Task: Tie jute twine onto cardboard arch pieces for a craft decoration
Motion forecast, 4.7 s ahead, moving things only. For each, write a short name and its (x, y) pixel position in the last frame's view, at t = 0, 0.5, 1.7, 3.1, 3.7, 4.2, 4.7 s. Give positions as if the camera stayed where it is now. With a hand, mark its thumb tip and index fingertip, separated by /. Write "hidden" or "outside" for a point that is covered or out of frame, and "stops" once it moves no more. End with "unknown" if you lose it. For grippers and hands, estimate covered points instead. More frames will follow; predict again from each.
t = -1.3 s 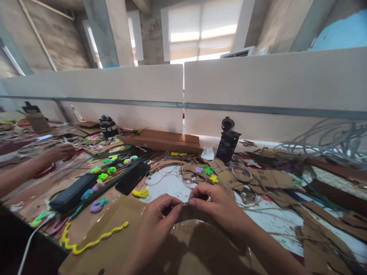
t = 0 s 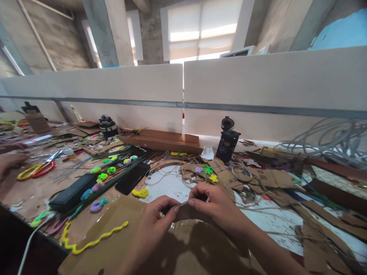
left hand: (179, 205)/(183, 213) (181, 204)/(184, 211) (176, 202)/(178, 208) (177, 202)/(181, 205) (175, 201)/(180, 205) (178, 202)/(182, 205) (186, 202)/(188, 205)
right hand: (191, 202)/(191, 205) (190, 197)/(189, 204) (190, 201)/(192, 199) (198, 196)/(195, 196) (196, 193)/(194, 197) (195, 199)/(196, 196) (194, 202)/(196, 199)

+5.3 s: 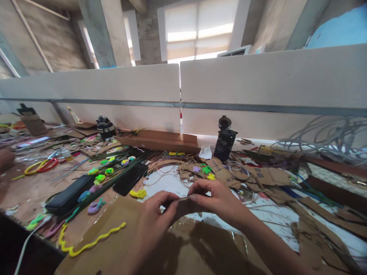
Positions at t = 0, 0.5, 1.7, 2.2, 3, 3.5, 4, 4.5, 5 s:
right hand: (192, 198)/(191, 200) (192, 197)/(190, 201) (192, 196)/(187, 194) (195, 195)/(195, 198) (195, 196)/(197, 198) (190, 197)/(193, 194) (192, 198)/(193, 201) (189, 201)/(191, 204) (193, 195)/(192, 198)

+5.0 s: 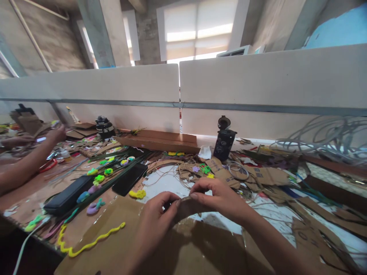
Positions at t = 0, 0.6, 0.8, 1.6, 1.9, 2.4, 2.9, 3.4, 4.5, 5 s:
curved cardboard arch strip: (185, 208) (186, 208) (186, 209) (187, 209) (187, 213) (186, 214) stops
left hand: (179, 199)/(182, 206) (179, 201)/(183, 207) (180, 200)/(183, 206) (181, 199)/(184, 206) (186, 201)/(190, 204) (185, 201)/(189, 206) (185, 199)/(189, 205) (183, 197)/(186, 205) (187, 200)/(190, 205) (186, 199)/(189, 204)

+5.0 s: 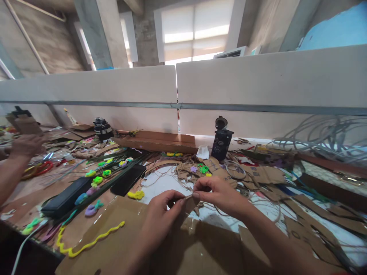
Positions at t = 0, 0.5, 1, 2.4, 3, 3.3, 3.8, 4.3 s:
curved cardboard arch strip: (182, 214) (178, 213) (176, 218) (177, 221) (174, 218) (174, 221) (168, 237) (168, 235)
left hand: (184, 198)/(187, 204) (180, 196)/(182, 201) (182, 196)/(185, 202) (188, 196)/(186, 202) (185, 193)/(182, 197) (185, 194)/(183, 198) (187, 200)/(183, 204) (163, 175)/(166, 177)
right hand: (194, 196)/(195, 199) (193, 190)/(195, 195) (191, 192)/(191, 196) (191, 196)/(190, 198) (188, 190)/(190, 195) (186, 193)/(189, 196) (218, 207)/(218, 210) (210, 202)/(209, 198)

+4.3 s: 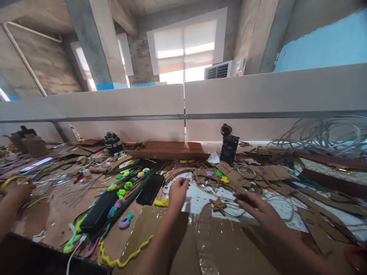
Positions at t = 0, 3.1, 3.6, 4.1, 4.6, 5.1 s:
left hand: (186, 180)/(189, 183) (134, 178)/(138, 179) (132, 178)/(137, 179) (155, 192)/(149, 181) (157, 196)/(150, 181) (157, 196)/(149, 180)
right hand: (237, 199)/(233, 197) (150, 191)/(155, 197) (152, 190)/(155, 193) (156, 184)/(161, 189) (155, 191)/(159, 192) (156, 190)/(161, 191)

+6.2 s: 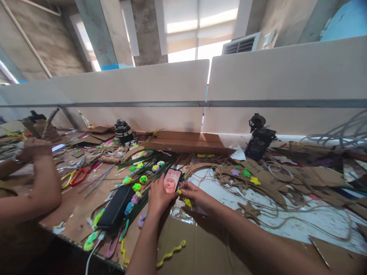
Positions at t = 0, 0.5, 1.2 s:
left hand: (174, 193)/(164, 175) (147, 174)/(152, 174) (149, 173)/(155, 173)

